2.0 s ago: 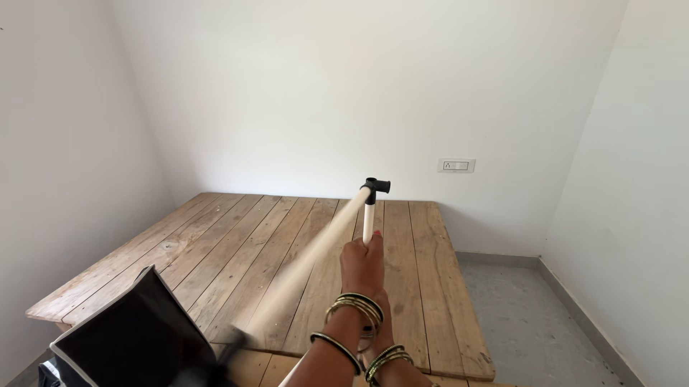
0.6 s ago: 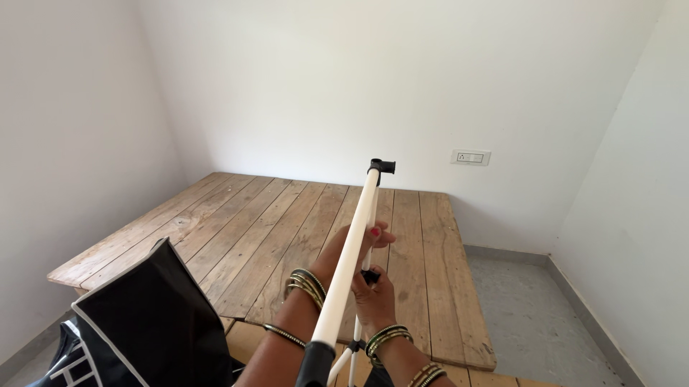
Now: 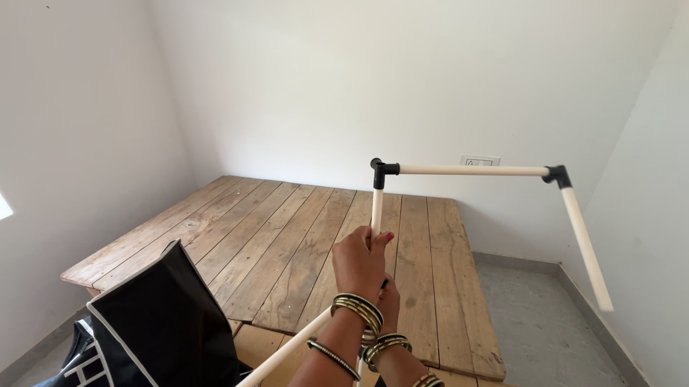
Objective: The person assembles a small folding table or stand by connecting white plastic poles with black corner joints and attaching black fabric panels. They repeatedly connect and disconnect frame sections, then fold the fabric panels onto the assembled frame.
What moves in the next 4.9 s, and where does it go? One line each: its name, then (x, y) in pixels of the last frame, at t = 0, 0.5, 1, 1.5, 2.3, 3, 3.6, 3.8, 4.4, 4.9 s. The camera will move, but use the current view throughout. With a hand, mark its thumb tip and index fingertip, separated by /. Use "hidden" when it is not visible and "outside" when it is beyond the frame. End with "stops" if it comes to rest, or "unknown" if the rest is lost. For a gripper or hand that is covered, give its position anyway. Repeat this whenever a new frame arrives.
U-shaped white pole section with black joints: (469, 170) (466, 167) (333, 151) (308, 158) (387, 275) (463, 162) (445, 183) (441, 197) (442, 310) outside
left hand: (388, 233)/(379, 249) (395, 234)/(393, 230) (401, 232)/(390, 237) (390, 237)/(395, 234) (389, 244)/(397, 234) (359, 236)/(363, 232) (341, 285)/(344, 283) (332, 313)/(337, 311) outside outside
right hand: (365, 283)/(374, 273) (360, 284)/(367, 278) (363, 275)/(369, 274) (360, 276)/(367, 276) (359, 275)/(364, 277) (369, 272)/(374, 288) (393, 298)/(406, 295) (397, 310)/(407, 305) outside/(412, 385) outside

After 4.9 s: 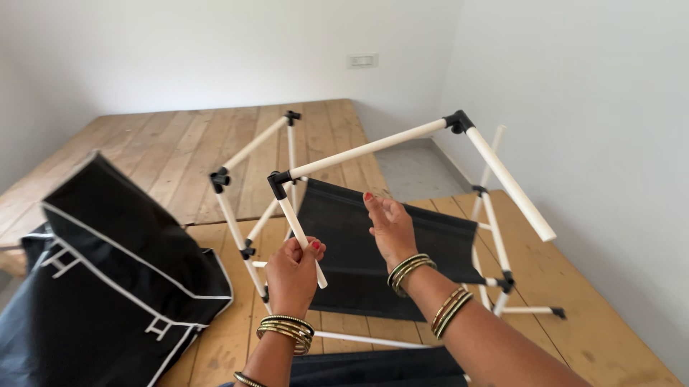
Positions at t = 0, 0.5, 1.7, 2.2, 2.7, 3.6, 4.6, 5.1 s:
U-shaped white pole section with black joints: (368, 148) (472, 170) (605, 240) (544, 278) (530, 308) (523, 317) stops
left hand: (315, 241)/(317, 244) (406, 262)/(407, 263) (560, 310)/(559, 316) (521, 336)/(522, 342) (513, 365)/(514, 371) (515, 371)/(516, 375) (477, 275)/(477, 279) (475, 248)/(477, 253)
right hand: (368, 196)/(373, 201) (466, 222)/(463, 229) (606, 284)/(593, 292) (570, 316)/(562, 325) (557, 336)/(549, 344) (552, 314)/(541, 319) (547, 252)/(536, 259) (546, 232)/(537, 241)

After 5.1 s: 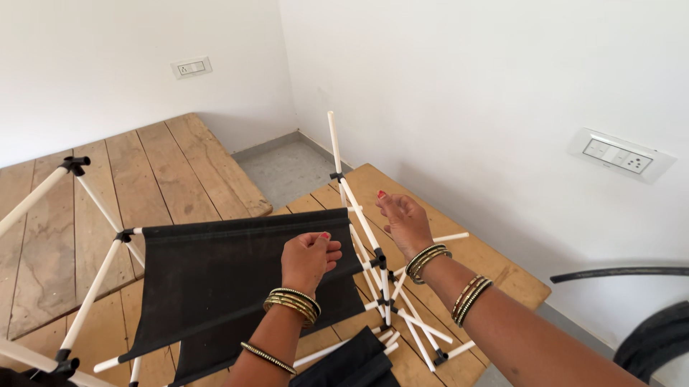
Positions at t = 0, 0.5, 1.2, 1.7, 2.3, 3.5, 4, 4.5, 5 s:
short white pole: (335, 142) (335, 142) (335, 142) (335, 143) (334, 141) (328, 135) (335, 145) (384, 164) (427, 214)
left hand: (326, 233)/(332, 237) (327, 188)/(332, 192) (336, 160)/(323, 159) (341, 155)/(330, 150) (335, 149)/(334, 153) (326, 135)/(318, 145) (338, 139)/(330, 148) (382, 168)/(371, 169) (428, 229)/(421, 229)
right hand: (380, 195)/(380, 203) (360, 155)/(359, 166) (343, 180)/(347, 175) (334, 181)/(334, 175) (327, 186)/(333, 187) (335, 186)/(339, 181) (344, 186)/(343, 174) (383, 189)/(379, 187) (425, 242)/(422, 244)

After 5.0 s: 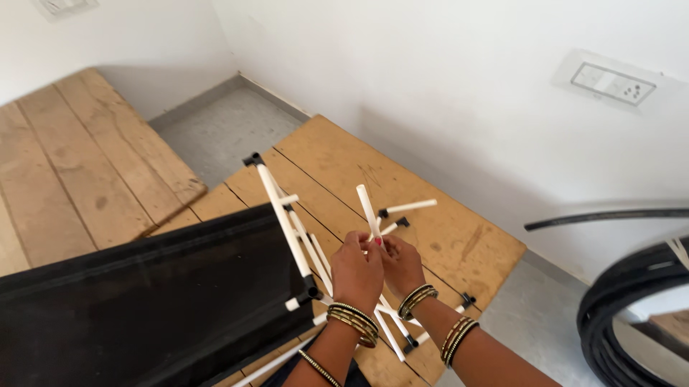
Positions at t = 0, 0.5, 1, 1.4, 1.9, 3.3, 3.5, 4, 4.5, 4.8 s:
short white pole: (370, 217) (399, 253) (400, 283) (394, 292) (408, 300) stops
left hand: (372, 241)/(365, 238) (386, 277)/(379, 280) (385, 307)/(380, 313) (380, 311)/(376, 317) (376, 310)/(372, 313) (163, 364)/(175, 352) (102, 378)/(120, 366) outside outside outside
right hand: (375, 245)/(372, 245) (396, 279)/(398, 281) (393, 308)/(398, 316) (390, 320)/(397, 319) (386, 305)/(391, 297) (213, 283)/(218, 269) (157, 300)/(165, 286) (18, 377)/(32, 358) outside outside

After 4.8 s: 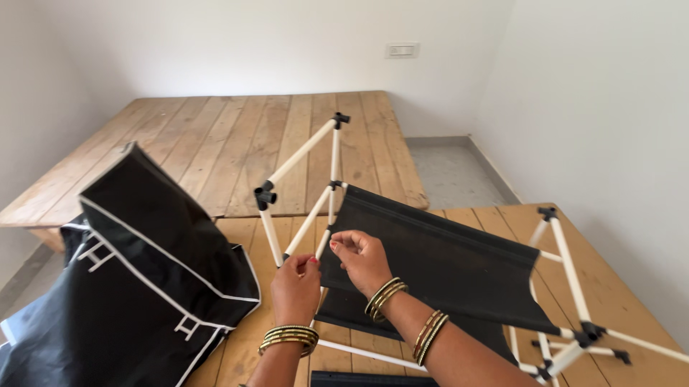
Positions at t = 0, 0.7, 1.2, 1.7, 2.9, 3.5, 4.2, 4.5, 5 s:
U-shaped white pole section with black joints: (301, 152) (315, 154) (316, 152) (328, 154) (321, 149) (315, 149) (322, 152) (325, 140) (327, 165)
left hand: (311, 259)/(311, 258) (289, 251)/(287, 251) (287, 251)/(289, 256) (296, 249)/(300, 251) (299, 239)/(299, 241) (293, 244)/(300, 238) (298, 250)/(307, 245) (310, 239)/(302, 241) (308, 256)/(304, 254)
right hand: (333, 243)/(332, 240) (292, 282)/(290, 255) (290, 269)/(286, 267) (294, 276)/(281, 265) (295, 263)/(285, 251) (288, 267)/(286, 254) (294, 272)/(301, 264) (295, 274)/(302, 269) (296, 287)/(300, 277)

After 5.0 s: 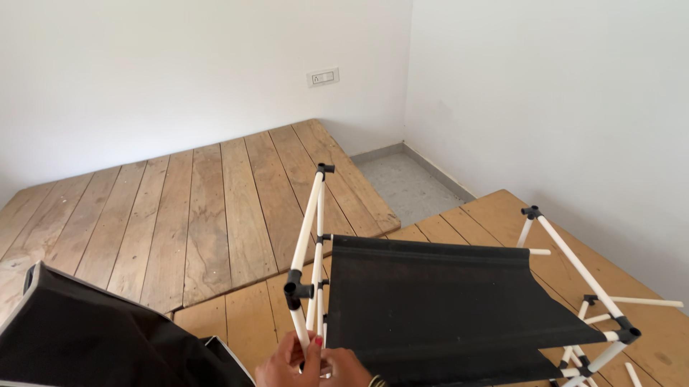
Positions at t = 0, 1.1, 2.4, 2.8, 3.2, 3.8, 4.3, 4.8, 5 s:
U-shaped white pole section with black joints: (308, 220) (299, 231) (336, 251) (334, 250) (368, 244) (372, 242) (370, 229) (374, 229) (375, 234)
left hand: (318, 337)/(311, 334) (295, 246)/(294, 231) (321, 229)/(320, 231) (320, 229)/(321, 231) (319, 224)/(316, 225) (317, 220)/(315, 224) (320, 218)/(314, 225) (316, 226)/(312, 224) (314, 226)/(313, 229)
right hand: (310, 375)/(308, 359) (322, 245)/(321, 241) (321, 255)/(324, 248) (319, 259)/(322, 251) (316, 257)/(322, 247) (340, 221)/(342, 221) (342, 184)/(340, 183) (307, 233)/(308, 232) (308, 267)/(318, 267)

